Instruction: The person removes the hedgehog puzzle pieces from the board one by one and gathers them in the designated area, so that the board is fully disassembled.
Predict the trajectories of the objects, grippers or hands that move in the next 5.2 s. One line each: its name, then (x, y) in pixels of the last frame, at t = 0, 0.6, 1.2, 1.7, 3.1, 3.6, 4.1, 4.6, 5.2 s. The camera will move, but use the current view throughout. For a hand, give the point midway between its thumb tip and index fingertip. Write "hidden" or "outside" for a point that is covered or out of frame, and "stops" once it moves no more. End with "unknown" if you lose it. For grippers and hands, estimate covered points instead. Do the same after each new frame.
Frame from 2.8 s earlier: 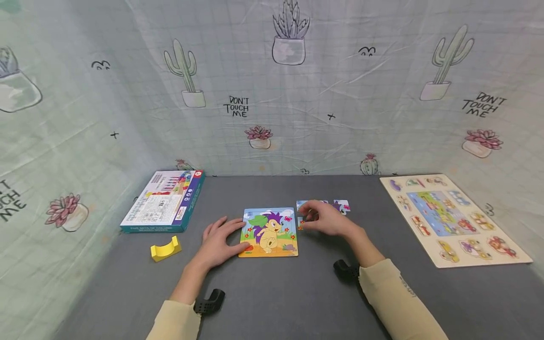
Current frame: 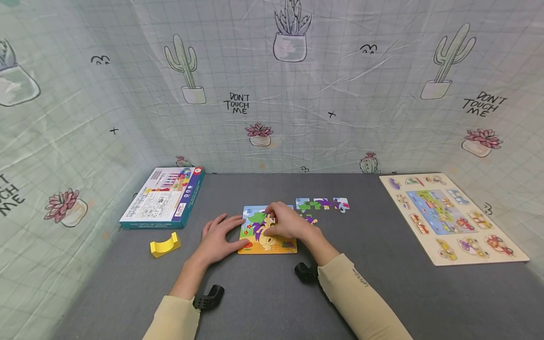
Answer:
tan hedgehog-body center puzzle piece: (267, 230) (267, 228) (267, 228) (272, 226) (323, 222) stops
right hand: (262, 224) (264, 220) (264, 217) (270, 214) (321, 210) (322, 212) stops

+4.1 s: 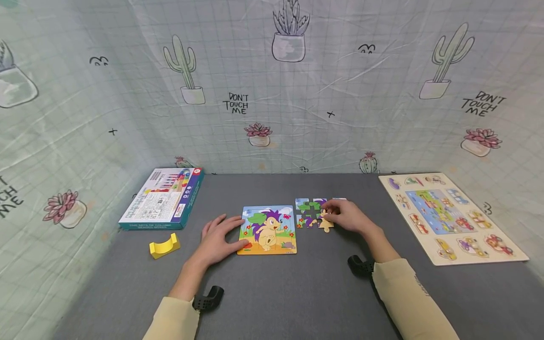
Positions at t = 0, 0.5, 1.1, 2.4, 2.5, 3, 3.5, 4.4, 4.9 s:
right hand: (322, 213) (323, 217) (322, 216) (284, 222) (281, 222) (277, 226) (277, 230) (277, 226) (277, 223)

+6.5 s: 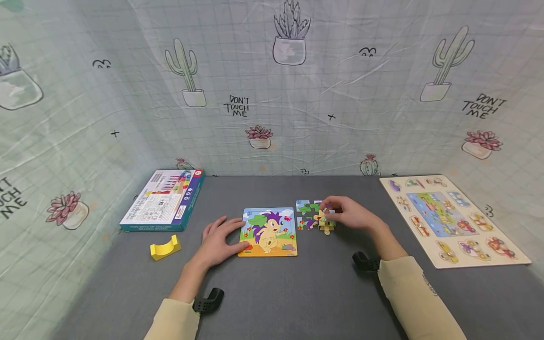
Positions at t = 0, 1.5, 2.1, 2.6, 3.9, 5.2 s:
blue and tan edge puzzle piece with red flower: (324, 218) (343, 222) stops
right hand: (321, 215) (340, 220) (339, 222) (340, 217) (271, 225) (254, 238)

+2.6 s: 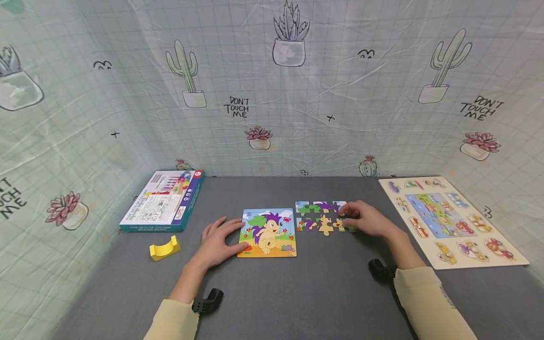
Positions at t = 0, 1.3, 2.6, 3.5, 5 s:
right hand: (339, 218) (270, 225) (254, 238) (248, 241) (247, 236)

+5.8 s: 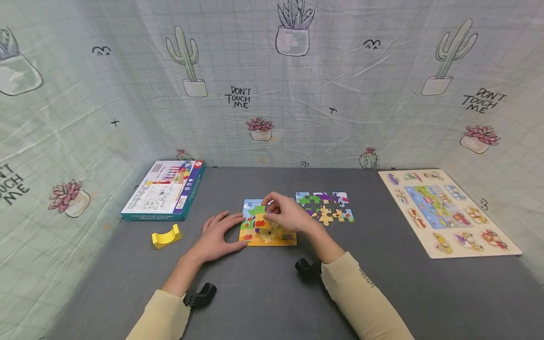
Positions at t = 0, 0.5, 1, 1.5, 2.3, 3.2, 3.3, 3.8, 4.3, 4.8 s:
yellow corner puzzle piece with red apple: (262, 222) (280, 217) (298, 224) (308, 231) (306, 234) stops
right hand: (261, 212) (279, 208) (296, 216) (306, 224) (304, 228) (303, 225) (302, 223) (284, 219) (269, 226) (268, 233)

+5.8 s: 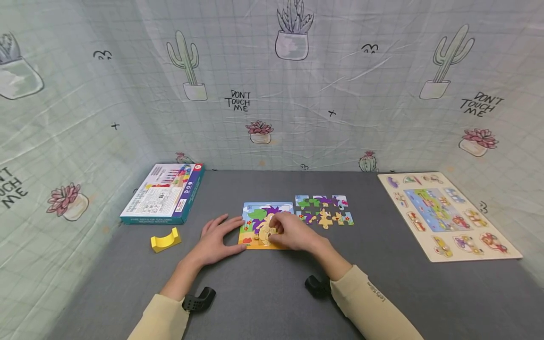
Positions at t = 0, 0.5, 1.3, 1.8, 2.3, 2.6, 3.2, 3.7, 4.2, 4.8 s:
yellow edge puzzle piece with hedgehog feet: (267, 237) (267, 236) (271, 230) (290, 221) (309, 224) (319, 230) (327, 238) stops
right hand: (268, 235) (268, 235) (272, 227) (293, 219) (313, 222) (322, 227) (329, 234) stops

